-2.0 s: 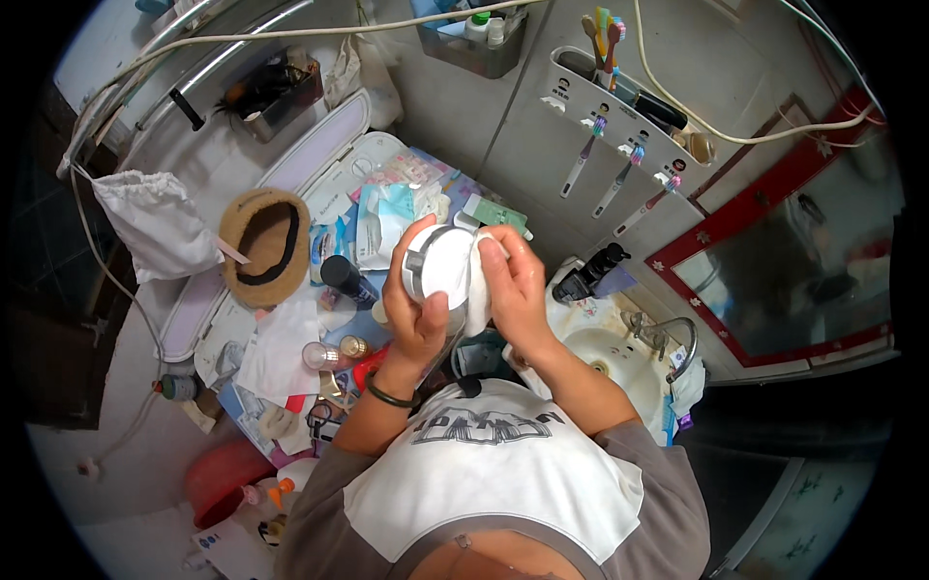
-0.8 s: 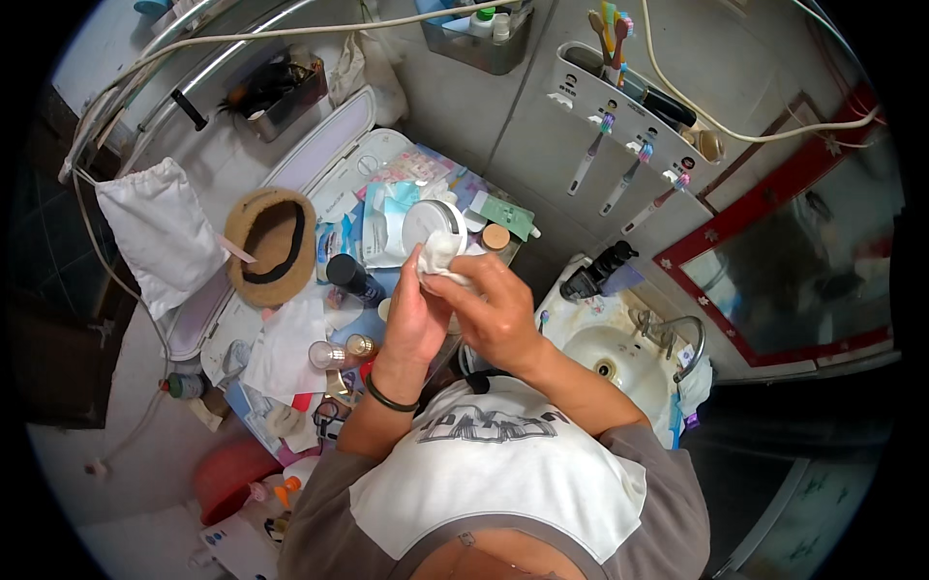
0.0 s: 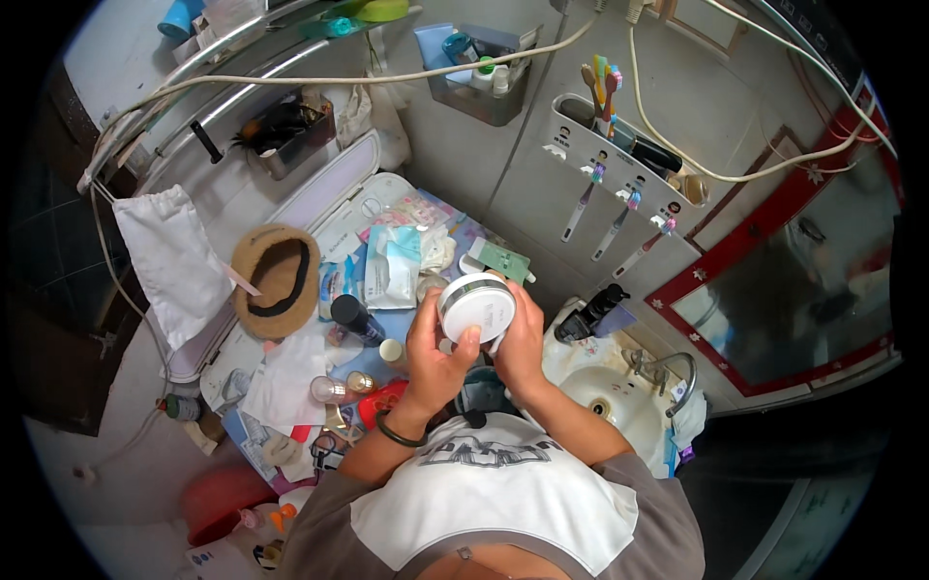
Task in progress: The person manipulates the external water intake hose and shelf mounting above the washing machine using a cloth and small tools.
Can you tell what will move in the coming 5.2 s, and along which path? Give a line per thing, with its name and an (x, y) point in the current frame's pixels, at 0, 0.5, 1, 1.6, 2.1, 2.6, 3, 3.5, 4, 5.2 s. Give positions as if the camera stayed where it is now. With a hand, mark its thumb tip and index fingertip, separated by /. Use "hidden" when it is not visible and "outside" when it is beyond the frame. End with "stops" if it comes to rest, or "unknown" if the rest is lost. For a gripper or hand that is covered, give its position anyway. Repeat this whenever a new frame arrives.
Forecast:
round white cosmetic jar: (476, 309) (438, 297) (487, 293) (558, 103) (566, 98) (581, 101) (570, 96) stops
crumpled white wipe: (495, 345) (518, 298) (525, 314) (549, 338) (553, 337) (563, 329) (486, 256) (264, 100) (236, 110) hidden
left hand: (478, 324)/(461, 295) (430, 308)/(425, 282) (484, 305)/(468, 262) (560, 91)/(543, 90) (585, 112)/(551, 81) (584, 126)/(554, 89) (421, 184)/(390, 163) (229, 217)/(217, 209) (224, 147)/(215, 149) (207, 125)/(204, 124)
right hand: (507, 281)/(484, 291) (515, 289)/(509, 285) (506, 302)/(503, 287) (546, 310)/(536, 307) (552, 310)/(542, 308) (568, 303)/(553, 298) (488, 264)/(473, 223) (277, 106)/(263, 85) (211, 116)/(230, 115) (218, 132)/(215, 117)

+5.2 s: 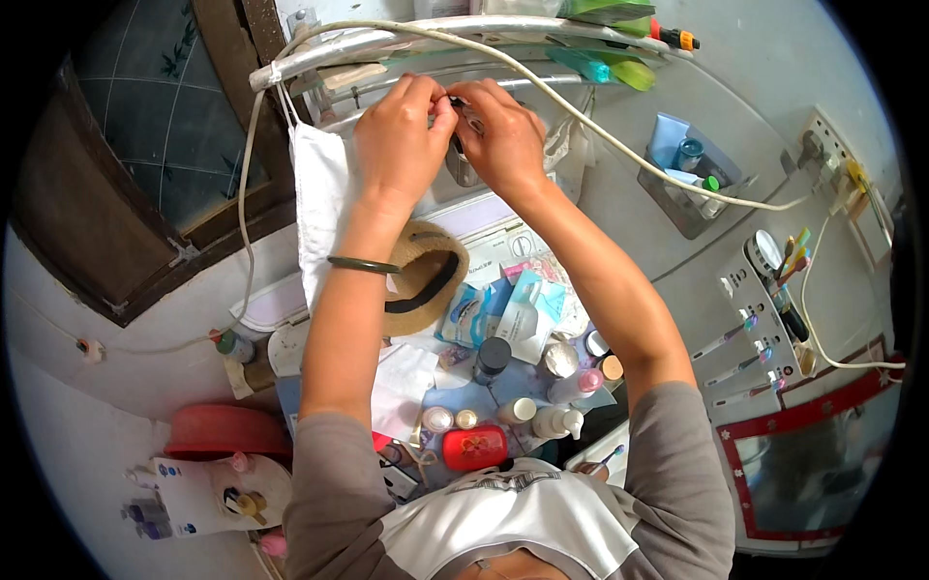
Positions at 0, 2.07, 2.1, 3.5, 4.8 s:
black-strap wristwatch: (456, 119) (447, 86) (447, 86) (439, 98) (468, 102)
left hand: (444, 99)/(440, 96) (438, 76)/(440, 75) (436, 74)/(438, 74) (426, 89)/(425, 88) (476, 126)/(469, 120)
right hand: (450, 114)/(454, 95) (449, 102)/(461, 83) (448, 103)/(460, 84) (437, 107)/(440, 93) (490, 124)/(489, 117)

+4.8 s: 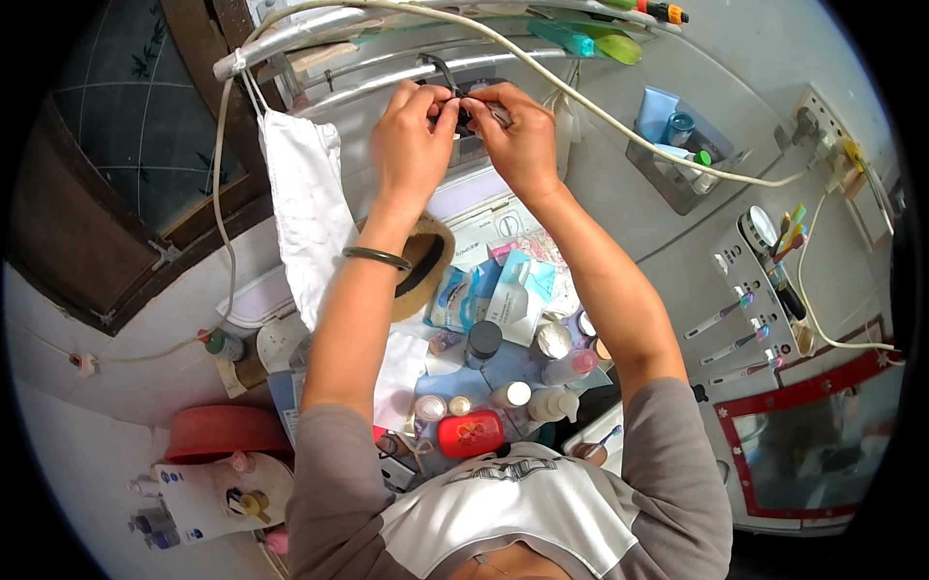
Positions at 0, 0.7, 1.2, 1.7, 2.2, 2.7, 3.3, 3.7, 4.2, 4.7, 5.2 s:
crumpled white wipe: hidden hidden hidden (517, 189) (586, 333) (648, 407) (622, 493) (627, 509) (633, 501) stops
black-strap wristwatch: (447, 78) (443, 82) (433, 88) (453, 209) (555, 317) (629, 381) (621, 478) (612, 504) (604, 502) stops
left hand: (456, 102)/(448, 97) (447, 98)/(441, 96) (434, 113)/(436, 105) (417, 148)/(423, 145) (554, 233)/(546, 242) (639, 305)/(625, 313) (630, 464)/(626, 465) (601, 492)/(610, 460) (597, 507)/(599, 494) stops
right hand: (471, 100)/(470, 93) (472, 92)/(471, 87) (462, 106)/(455, 98) (492, 165)/(482, 154) (560, 334)/(549, 316) (627, 398)/(620, 382) (610, 486)/(605, 483) (617, 511)/(611, 500) (623, 499)/(621, 491) stops

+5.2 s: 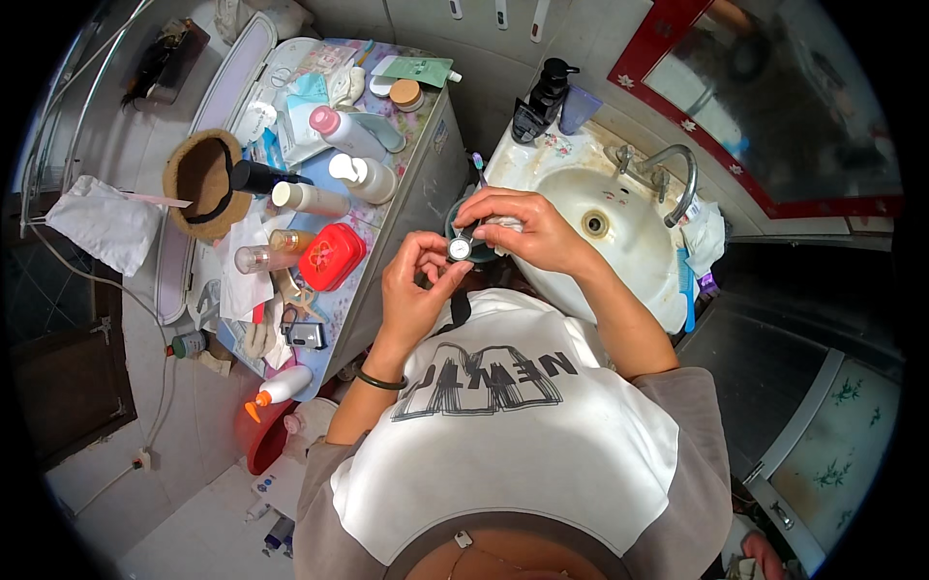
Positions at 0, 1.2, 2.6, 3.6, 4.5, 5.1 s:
black-strap wristwatch: (459, 249) (431, 266) hidden hidden hidden hidden
white drawstring bag: (106, 223) (106, 223) (113, 222) (117, 207) stops
left hand: (466, 264)/(447, 244) (390, 272)/(382, 254) (46, 225)/(60, 194) (59, 206)/(63, 191) stops
right hand: (480, 233)/(465, 223) (447, 257)/(446, 262) (79, 173)/(62, 193) (85, 109)/(87, 106) (123, 25)/(130, 23) (68, 185)/(68, 182)

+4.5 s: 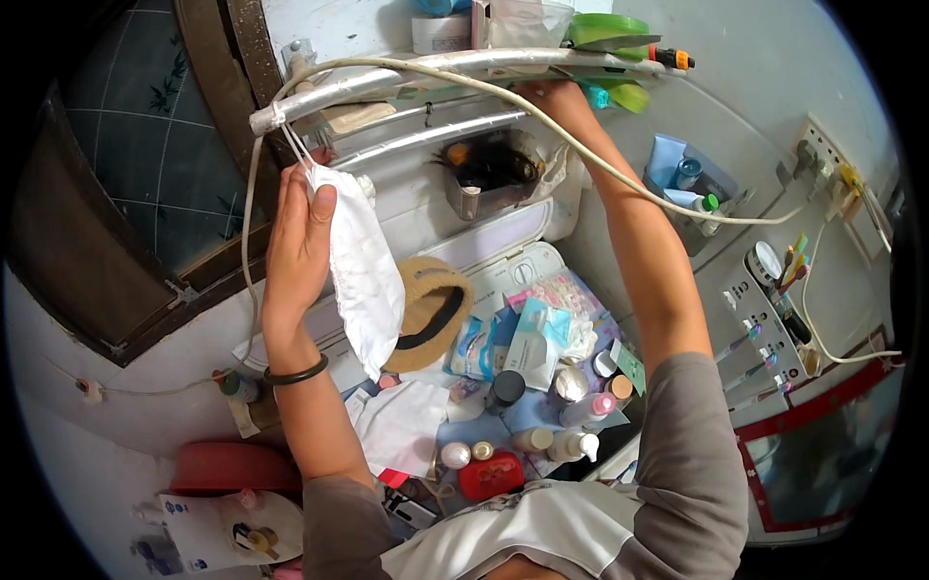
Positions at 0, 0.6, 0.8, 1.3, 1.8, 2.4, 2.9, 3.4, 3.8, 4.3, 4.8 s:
crumpled white wipe: hidden hidden hidden hidden (431, 149) (409, 35) (544, 169) (636, 306) (670, 304) (741, 234) hidden
long cream power cord: (464, 81) (464, 81) (464, 81) (464, 81) (464, 81) (322, 68) (138, 110) (480, 353) (562, 365) (645, 288) (653, 274)
white drawstring bag: (363, 268) (361, 270) (355, 272) (360, 272) (366, 264) (344, 271) stops
left hand: (324, 179)/(325, 152) (321, 182)/(321, 160) (318, 181)/(318, 153) (320, 184)/(319, 155) (336, 175)/(331, 151) (262, 158)/(251, 143) (168, 98)/(163, 79) (174, 290)/(165, 262) (181, 349)/(175, 330) (185, 355)/(183, 338) (206, 367)/(203, 354)
right hand: (517, 84)/(512, 87) (338, 155)/(332, 146) (368, 128)/(404, 145) (447, 104)/(465, 105) (426, 165)/(439, 138) (410, 21)/outside (205, 86)/(194, 74) (634, 326)/(638, 304) (678, 308)/(680, 291) (747, 248)/(748, 234) (786, 209)/(788, 201)

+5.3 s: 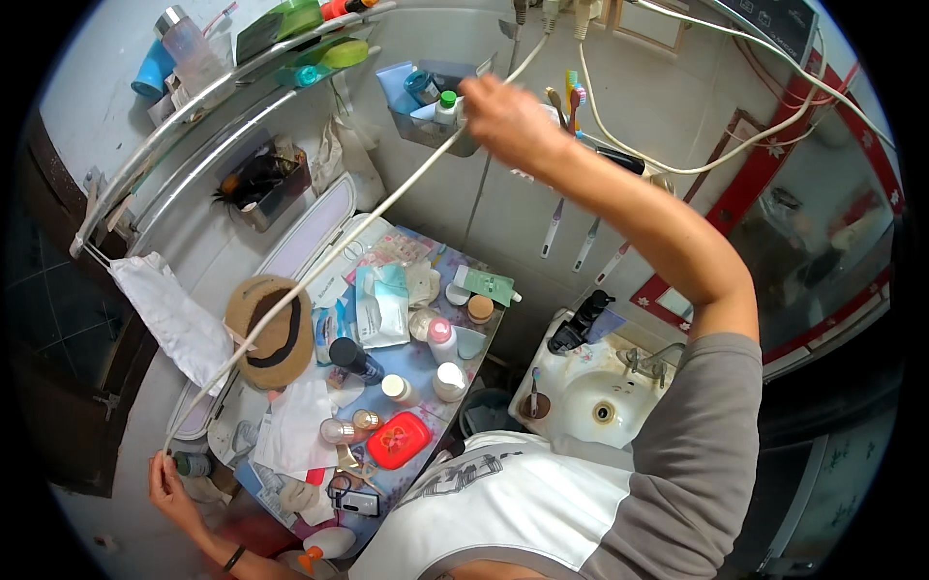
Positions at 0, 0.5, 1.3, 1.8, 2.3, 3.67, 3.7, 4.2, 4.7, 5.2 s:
crumpled white wipe: hidden hidden (505, 25) (512, 26) (508, 108) (472, 198) (472, 199) (473, 243) (499, 256) (299, 361)
long cream power cord: (341, 244) (378, 269) (374, 279) (376, 282) (320, 237) (339, 270) (340, 270) (369, 299) (377, 299) (261, 397)
left hand: (165, 456)/(163, 450) (191, 461)/(185, 454) (192, 466)/(186, 459) (198, 458)/(193, 452) (139, 474)/(132, 465) (150, 474)/(141, 463) (149, 474)/(140, 464) (188, 466)/(186, 461) (205, 439)/(203, 435) (232, 435)/(224, 427)
right hand: (484, 120)/(485, 113) outside (507, 17)/(504, 16) (524, 20)/(516, 15) (515, 115)/(529, 95) (475, 196)/(481, 188) (474, 202)/(479, 195) (474, 234)/(479, 228) (499, 244)/(502, 245) (324, 355)/(268, 344)

